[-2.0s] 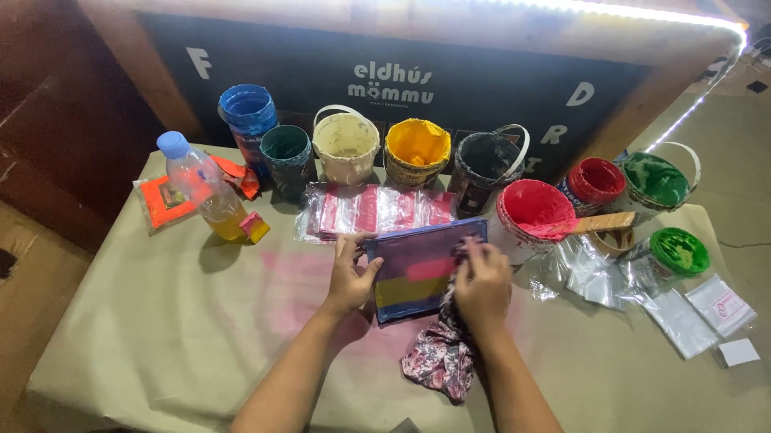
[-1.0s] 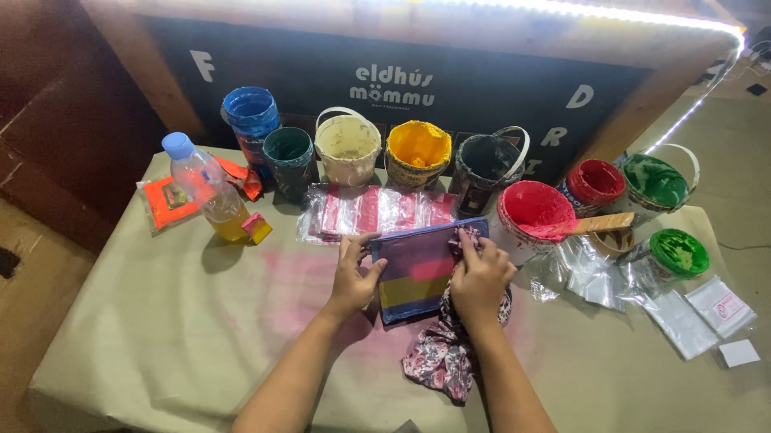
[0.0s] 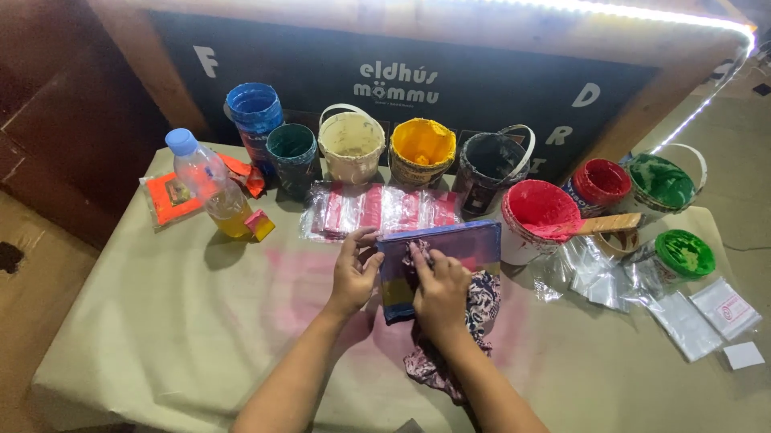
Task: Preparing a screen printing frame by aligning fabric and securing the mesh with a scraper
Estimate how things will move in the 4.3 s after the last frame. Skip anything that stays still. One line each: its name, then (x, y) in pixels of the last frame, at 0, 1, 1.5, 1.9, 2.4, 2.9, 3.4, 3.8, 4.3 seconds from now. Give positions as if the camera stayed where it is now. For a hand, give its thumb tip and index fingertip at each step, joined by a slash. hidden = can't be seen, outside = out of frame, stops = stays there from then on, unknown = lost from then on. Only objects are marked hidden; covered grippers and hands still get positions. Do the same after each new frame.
blue screen printing frame with pink mesh: (438, 272) (437, 271) (437, 274) (398, 296) (226, 367) (177, 343) (201, 332) stops
pink and black patterned rag: (460, 331) (451, 341) (458, 352) (447, 339) (447, 339) (447, 339) (456, 333) (516, 378) (624, 385)
left hand: (384, 255)/(376, 229) (381, 254)/(374, 229) (378, 254)/(373, 231) (328, 327)/(334, 316) outside/(255, 424) (195, 385)/(204, 372) (289, 354)/(287, 335) (478, 378)/(502, 339) (593, 373)/(606, 341)
right hand: (424, 280)/(414, 249) (485, 271)/(479, 252) (479, 270)/(482, 268) (478, 270)/(470, 264) (313, 336)/(292, 318) (282, 346)/(265, 336) (440, 329)/(448, 294) (498, 361)/(499, 336) (619, 384)/(630, 360)

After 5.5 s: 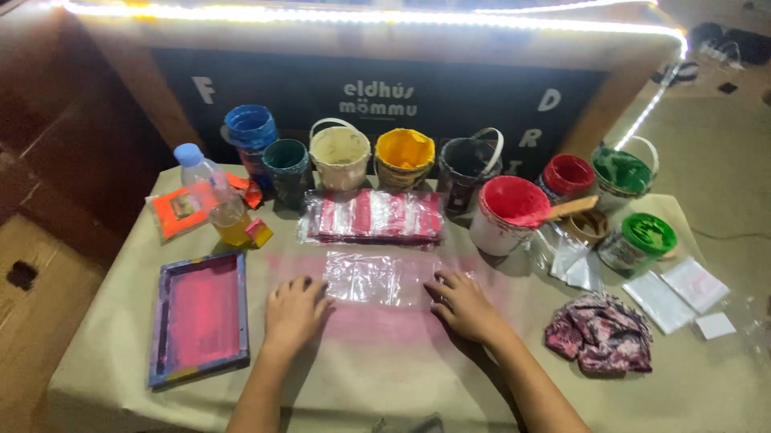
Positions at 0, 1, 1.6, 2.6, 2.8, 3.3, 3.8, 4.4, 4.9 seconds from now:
blue screen printing frame with pink mesh: (201, 319) (201, 319) (201, 319) (201, 319) (201, 319) (201, 319) (201, 319) (207, 313) (348, 295)
strip of clear plastic bags: (379, 278) (381, 279) (378, 283) (375, 287) (375, 287) (375, 287) (363, 283) stops
left hand: (328, 301)/(326, 287) (325, 284)/(324, 271) (318, 284)/(314, 280) (312, 290)/(310, 278) (310, 291)/(309, 276) (301, 286)/(300, 273) (262, 286)/(259, 272) (178, 316)/(162, 310) (307, 290)/(298, 278)
right hand: (433, 307)/(426, 286) (445, 292)/(441, 274) (445, 298)/(442, 278) (442, 303)/(439, 277) (442, 304)/(439, 277) (450, 293)/(446, 271) (442, 273)/(440, 271) (258, 320)/(251, 293) (399, 258)/(397, 233)

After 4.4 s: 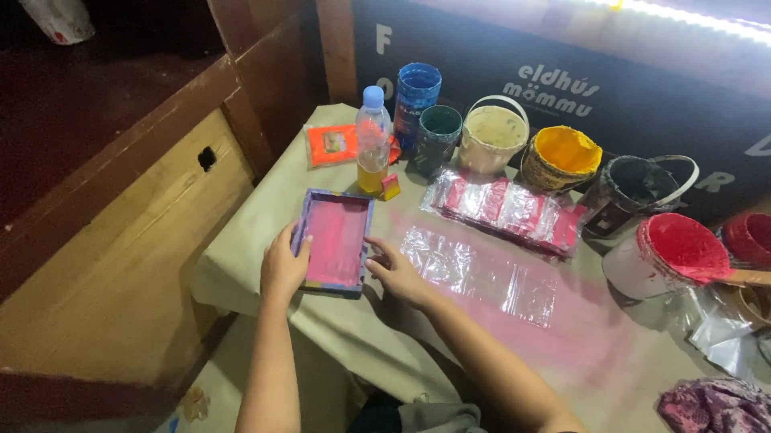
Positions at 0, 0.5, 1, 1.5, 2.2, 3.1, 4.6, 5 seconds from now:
blue screen printing frame with pink mesh: (334, 242) (456, 275) (550, 308) (541, 311) (545, 310) (529, 306) stops
left hand: (310, 235)/(296, 224) (423, 255)/(414, 241) (536, 260)/(530, 247) (519, 260)/(514, 250) (515, 268)/(516, 249) (503, 264)/(501, 248) (488, 265)/(490, 256) (488, 265)/(490, 257)
right hand: (366, 264)/(365, 239) (514, 259)/(520, 234) (623, 285)/(618, 279) (596, 282)/(592, 270) (593, 289)/(596, 272) (576, 293)/(585, 273) stops

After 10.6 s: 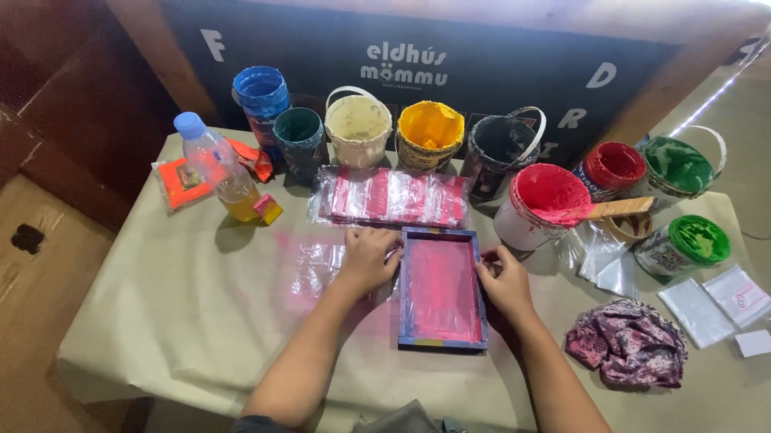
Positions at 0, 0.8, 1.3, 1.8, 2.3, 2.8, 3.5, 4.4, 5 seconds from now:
small yellow scraper: (267, 208) (267, 208) (267, 208) (274, 212) (409, 239) (463, 260) (454, 257) (443, 261) (442, 273)
left hand: (401, 253)/(399, 245) (175, 233)/(183, 218) (168, 236)/(172, 222) (170, 229)/(174, 215) (199, 223)/(202, 212) (393, 252)/(397, 248) (406, 273)/(409, 259) (409, 320)/(410, 251) (410, 317)/(409, 247)
right hand: (477, 265)/(482, 256) (443, 255)/(438, 246) (291, 237)/(301, 208) (278, 228)/(291, 212) (415, 259)/(421, 233) (466, 273)/(475, 246) (456, 264)/(453, 246) (451, 266)/(441, 258) (450, 281)/(445, 277)

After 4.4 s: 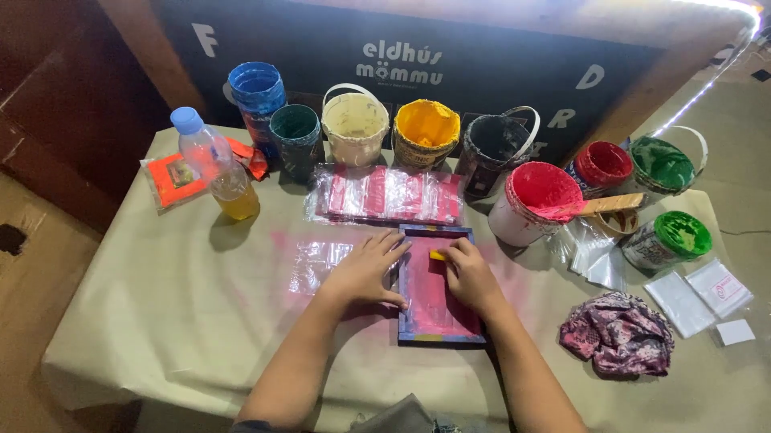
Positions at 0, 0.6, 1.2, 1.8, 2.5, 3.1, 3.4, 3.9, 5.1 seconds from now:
small yellow scraper: (440, 256) (439, 268) (440, 297) (449, 306) (441, 262) (445, 300) (447, 310) (459, 244) (457, 265)
right hand: (446, 261)/(437, 253) (446, 276)/(441, 272) (454, 304)/(445, 304) (465, 309)/(454, 306) (453, 262)/(441, 259) (456, 303)/(447, 294) (462, 316)/(449, 305) (470, 245)/(463, 240) (468, 271)/(459, 262)

